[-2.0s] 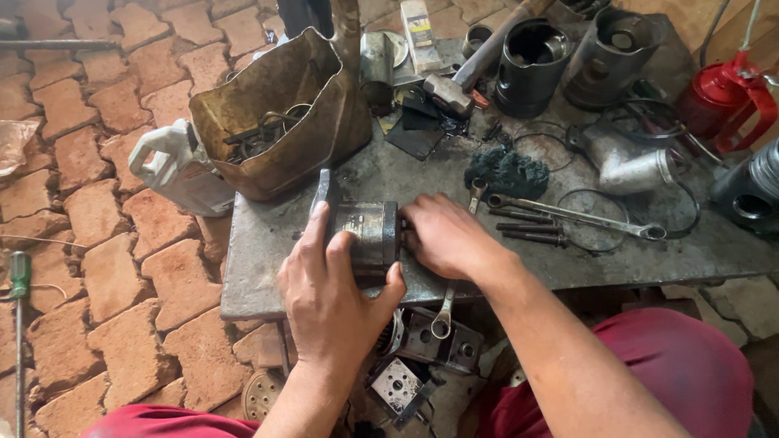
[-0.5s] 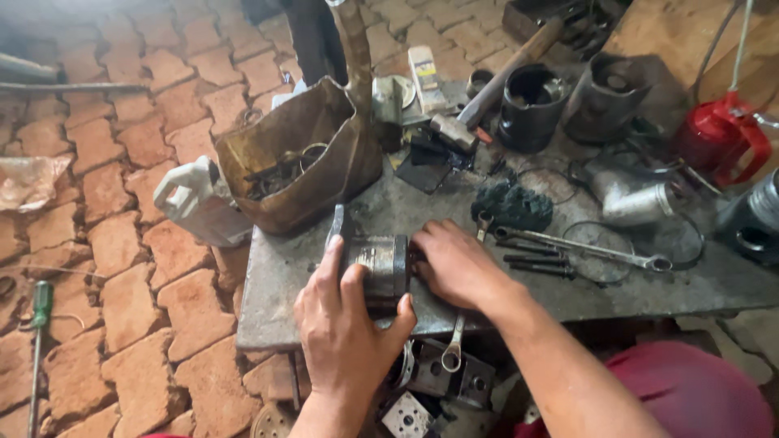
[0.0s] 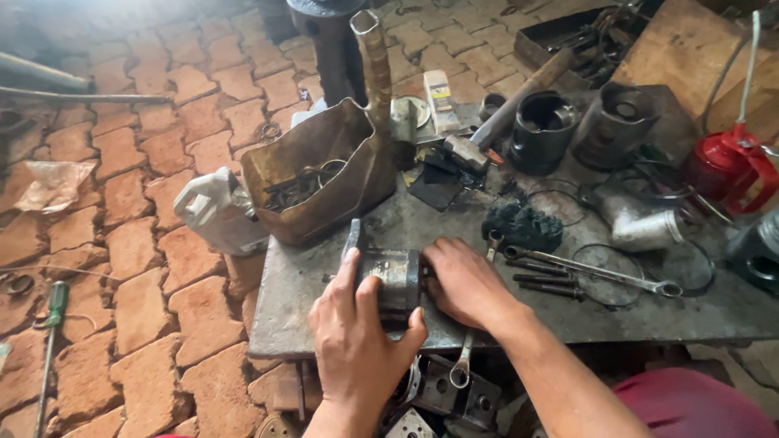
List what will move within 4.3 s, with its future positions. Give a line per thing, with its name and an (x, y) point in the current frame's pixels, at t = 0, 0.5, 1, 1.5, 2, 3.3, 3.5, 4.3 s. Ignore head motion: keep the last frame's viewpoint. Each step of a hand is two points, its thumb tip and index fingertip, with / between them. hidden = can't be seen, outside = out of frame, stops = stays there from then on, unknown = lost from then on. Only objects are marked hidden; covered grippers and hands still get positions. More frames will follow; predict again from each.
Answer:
left hand: (416, 312)/(374, 277) (423, 313)/(378, 276) (423, 310)/(378, 273) (424, 311)/(378, 272) (424, 310)/(377, 272) (425, 310)/(378, 270) (424, 310)/(378, 271) (431, 309)/(386, 266)

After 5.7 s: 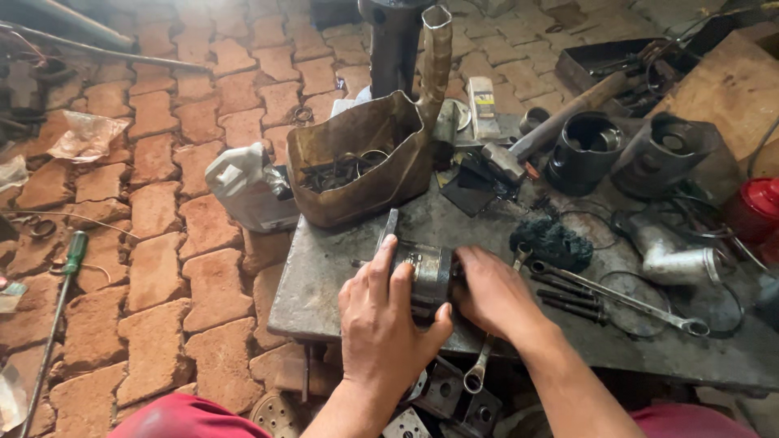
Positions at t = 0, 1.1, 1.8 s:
long dark bolt: hidden (466, 275) (557, 281)
right hand: (459, 288)/(458, 256) (478, 288)/(477, 267) (564, 299)/(569, 272)

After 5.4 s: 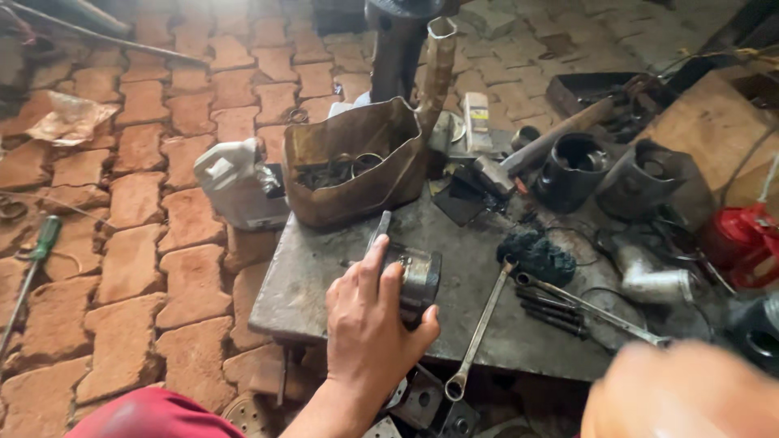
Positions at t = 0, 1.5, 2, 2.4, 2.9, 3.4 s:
square metal pump end cover: (431, 281) (450, 294) (454, 308) (454, 307) (526, 339) (535, 344)
left hand: (431, 312)/(395, 265) (407, 296)/(389, 265) (407, 294)/(389, 261) (407, 295)/(390, 262) (409, 294)/(390, 259) (398, 292)/(385, 258)
right hand: outside/(573, 368) (436, 334)/(455, 250) (450, 350)/(469, 279) (452, 345)/(469, 290) (516, 376)/(555, 319) (523, 383)/(558, 337)

